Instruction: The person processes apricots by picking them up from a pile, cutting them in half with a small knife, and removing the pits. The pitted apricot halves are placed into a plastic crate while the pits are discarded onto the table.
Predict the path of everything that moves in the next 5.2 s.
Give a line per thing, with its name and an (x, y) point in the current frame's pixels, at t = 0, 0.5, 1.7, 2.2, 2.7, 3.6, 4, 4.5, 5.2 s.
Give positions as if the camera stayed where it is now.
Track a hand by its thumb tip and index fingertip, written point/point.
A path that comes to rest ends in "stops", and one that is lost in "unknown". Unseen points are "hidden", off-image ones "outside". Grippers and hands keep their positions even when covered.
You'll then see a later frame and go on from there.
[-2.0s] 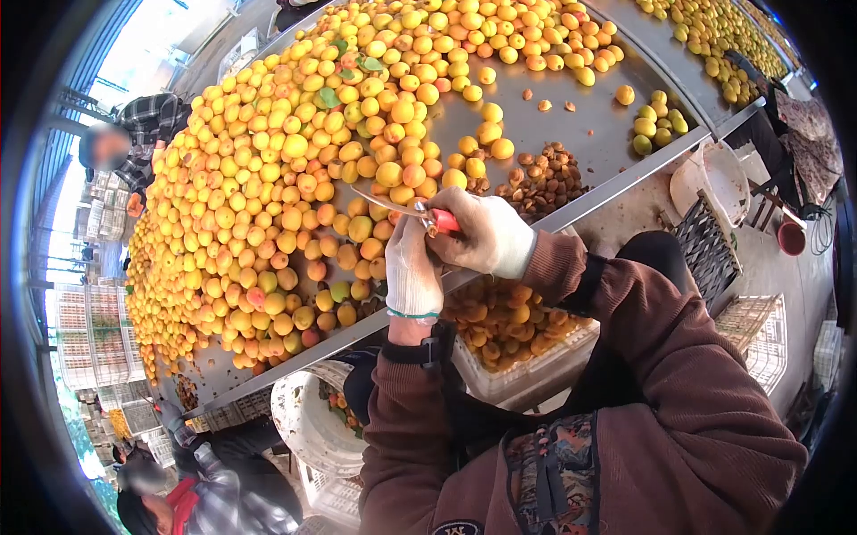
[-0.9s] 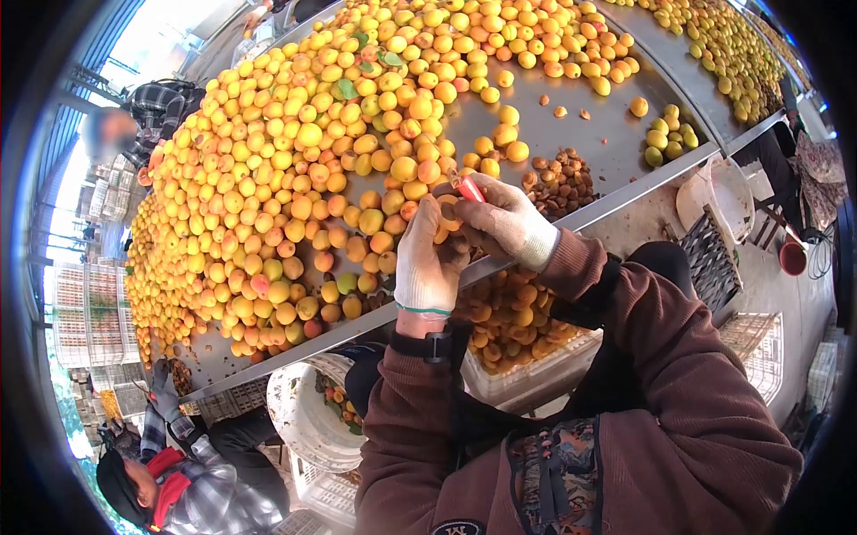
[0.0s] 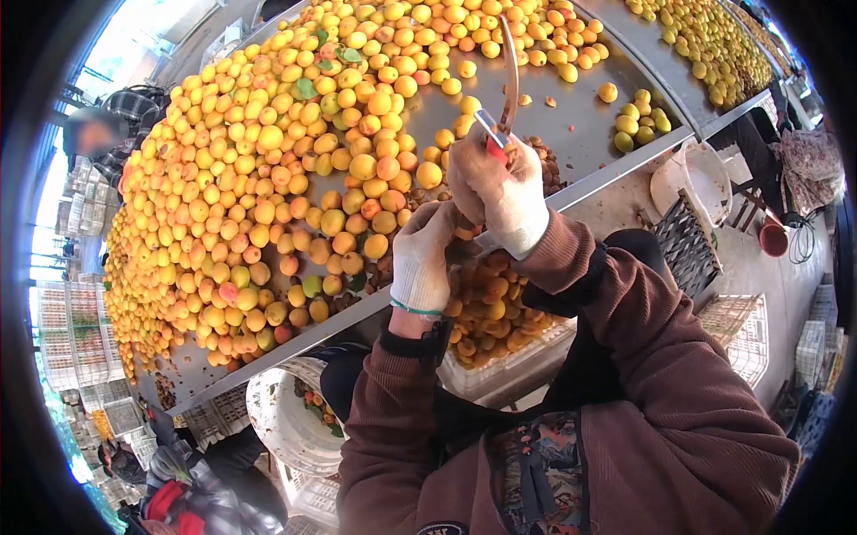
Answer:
small curved knife with red handle: (501, 131) (513, 114) (447, 152) (455, 143) (422, 204) (406, 227) (408, 206) (409, 196) (403, 217)
orange apricot: (459, 227) (460, 221) (427, 248) hidden hidden hidden hidden hidden hidden
yellow apricot: (375, 246) (375, 246) (375, 246) (374, 243) (371, 221) (372, 218) (386, 215) (382, 210) (365, 200)
left hand: (468, 227)/(465, 213) (459, 210)/(464, 201) (428, 218)/(438, 213) (388, 254)/(367, 246) (342, 223)/(379, 199) (340, 230)/(381, 199) (354, 221)/(389, 196) (380, 205)/(382, 194) (337, 210)/(362, 176)
right hand: (454, 148)/(460, 156) (494, 106)/(495, 143) (429, 171)/(433, 166) (448, 163)/(445, 162) (426, 223)/(412, 229) (410, 247)/(396, 230) (415, 224)/(403, 232) (407, 209)/(398, 226) (403, 233)/(391, 218)

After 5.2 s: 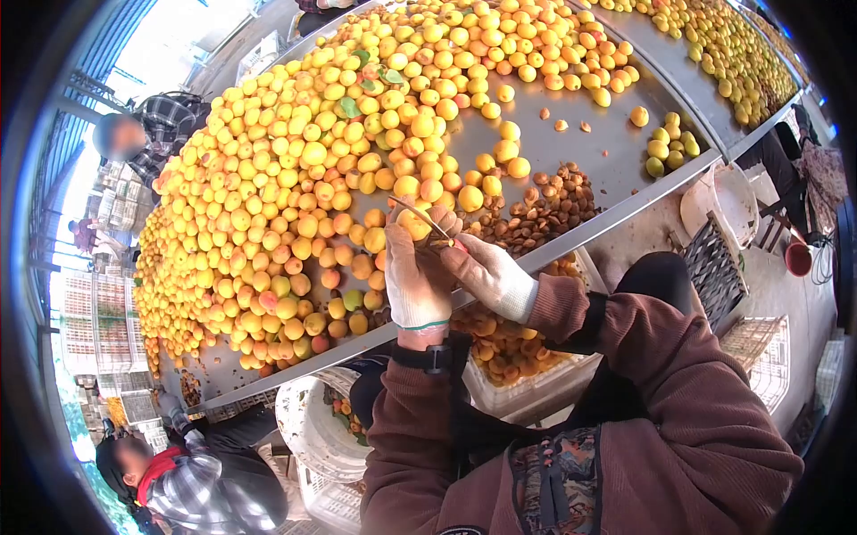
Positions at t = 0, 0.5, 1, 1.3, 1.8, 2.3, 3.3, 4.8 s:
small curved knife with red handle: (449, 241) (444, 238) (449, 238) (448, 248) (442, 251) (439, 257) (469, 212) (529, 166)
yellow apricot: (414, 223) (417, 221) (420, 225) (424, 235) (408, 227) (409, 237) (450, 253) (496, 277)
left hand: (387, 231)/(411, 199) (415, 218)/(395, 199) (411, 219)/(425, 214) (395, 232)/(439, 219) (382, 234)/(424, 215) (378, 235)/(419, 223) (438, 230)/(463, 234) (476, 222)/(499, 223)
right hand: (449, 256)/(436, 241) (443, 253)/(445, 256) (447, 256)/(449, 248) (447, 263)/(448, 251) (441, 264)/(448, 248) (445, 275)/(459, 253) (466, 218)/(467, 220) (493, 167)/(499, 190)

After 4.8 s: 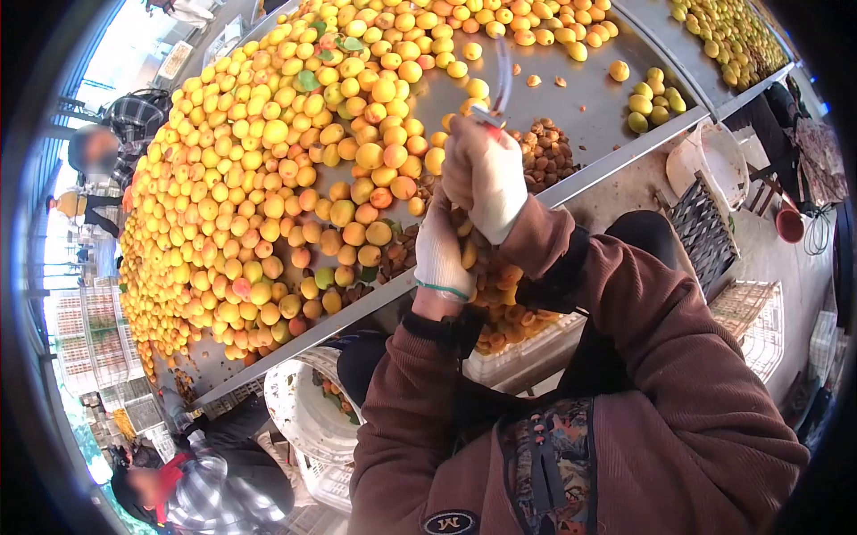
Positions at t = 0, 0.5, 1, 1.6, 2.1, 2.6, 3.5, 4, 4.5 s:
small curved knife with red handle: (491, 120) (462, 101) (412, 199) (430, 137) (385, 146) (412, 200) (426, 211) (432, 217) (436, 224)
yellow apricot: (466, 243) (442, 225) (433, 240) hidden hidden hidden hidden hidden hidden
orange-red apricot: hidden hidden hidden hidden (368, 177) (368, 203) (388, 201) (396, 200) (389, 214)
left hand: (440, 186)/(466, 185) (416, 174)/(447, 189) (388, 182)/(420, 181) (510, 260)/(513, 250) (381, 206)/(369, 188) (352, 204)/(375, 191) (366, 207)/(394, 174) (388, 199)/(404, 179) (405, 222)/(345, 164)
right hand: (451, 124)/(459, 148) (452, 100)/(455, 130) (428, 220)/(418, 187) (427, 158)/(441, 145) (383, 178)/(399, 161) (415, 220)/(407, 215) (424, 226)/(417, 227) (425, 231)/(421, 227) (437, 243)/(444, 239)

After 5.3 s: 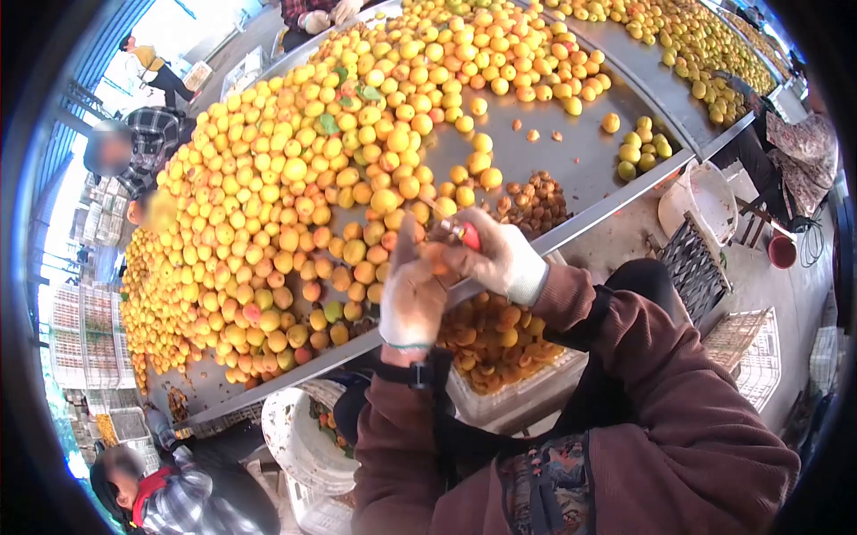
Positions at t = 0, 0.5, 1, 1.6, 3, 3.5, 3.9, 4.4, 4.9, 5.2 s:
small curved knife with red handle: (459, 233) (437, 243) (464, 212) (447, 234) (507, 190) (497, 165) (461, 158) (381, 194) (409, 230) (445, 247)
orange-red apricot: (435, 257) (446, 258) (455, 258) (429, 233) (481, 271) (457, 252) (422, 244) hidden hidden hidden
greenish-yellow apricot: (384, 201) (384, 201) (384, 201) (384, 201) (384, 201) (384, 201) (384, 201) (382, 201) (406, 239) (406, 232)
left hand: (426, 269)/(420, 220) (455, 269)/(447, 237) (445, 243)/(447, 230) (416, 236)/(428, 215) (478, 262)/(471, 230) (456, 235)/(457, 224) (410, 235)/(426, 227) (444, 265)/(451, 259) (386, 243)/(406, 237) (392, 244)/(398, 223)
right hand: (446, 254)/(455, 230) (436, 270)/(445, 243) (452, 223)/(452, 231) (437, 251)/(441, 238) (469, 194)/(468, 211) (474, 163)/(483, 195) (441, 158)/(450, 186) (378, 214)/(377, 184) (404, 258)/(395, 221) (440, 263)/(449, 259)

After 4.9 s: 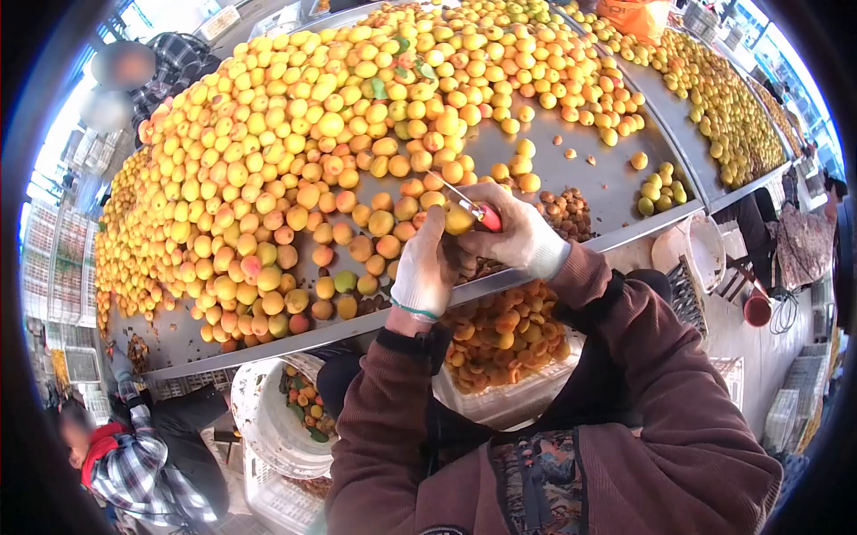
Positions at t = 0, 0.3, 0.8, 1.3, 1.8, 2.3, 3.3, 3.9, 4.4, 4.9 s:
small curved knife with red handle: (475, 210) (508, 234) (525, 233) (514, 237) (496, 220) (503, 215) (478, 244) (493, 240) (469, 213) (450, 177)
greenish-yellow apricot: (458, 219) (462, 212) (482, 219) (484, 234) (464, 224) (449, 206) (454, 216) (455, 223) (461, 226) (450, 197)
left hand: (448, 217)/(462, 217) (458, 219)/(462, 201) (486, 223)/(484, 205) (477, 230)/(489, 213) (476, 224)/(471, 207) (447, 200)/(453, 188) (444, 209)/(455, 201) (475, 221)/(466, 202) (486, 248)/(454, 215) (457, 204)/(449, 201)
right hand: (465, 237)/(462, 197) (504, 249)/(506, 247) (520, 249)/(517, 249) (515, 246)/(508, 254) (491, 228)/(484, 238) (500, 224)/(502, 229) (471, 259)/(486, 251) (492, 259)/(477, 264) (498, 267)/(492, 284) (473, 256)/(455, 234)

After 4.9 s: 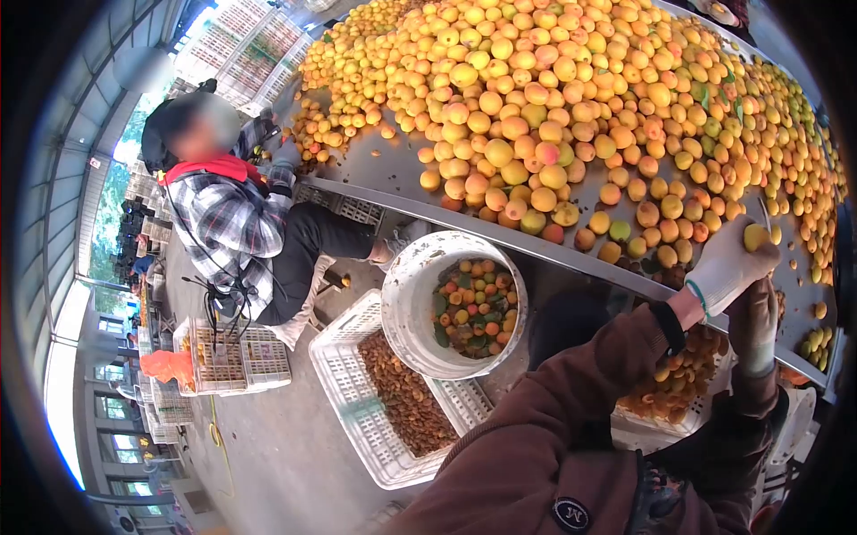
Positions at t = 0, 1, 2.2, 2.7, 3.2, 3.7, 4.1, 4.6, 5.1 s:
small curved knife with red handle: (769, 225) (728, 232) (711, 260) (729, 276) (730, 278) (780, 248) (787, 262) (783, 246) (765, 256)
greenish-yellow apricot: (757, 237) (720, 195) (715, 239) (725, 262) (746, 273) (764, 282) (770, 276) hidden hidden
left hand: (770, 249)/(760, 241) (736, 193)/(741, 212) (711, 206)/(726, 238) (732, 245)/(729, 255) (730, 245)/(734, 248) (777, 307)/(778, 260) (779, 284)/(766, 267) (774, 255)/(761, 252) (734, 247)/(743, 262)
right hand: (742, 292)/(752, 267) (726, 238)/(717, 232) (703, 263)/(699, 251) (721, 275)/(714, 257) (726, 277)/(722, 257) (778, 269)/(767, 255) (776, 279)/(768, 262) (772, 253)/(768, 245) (752, 260)/(759, 256)

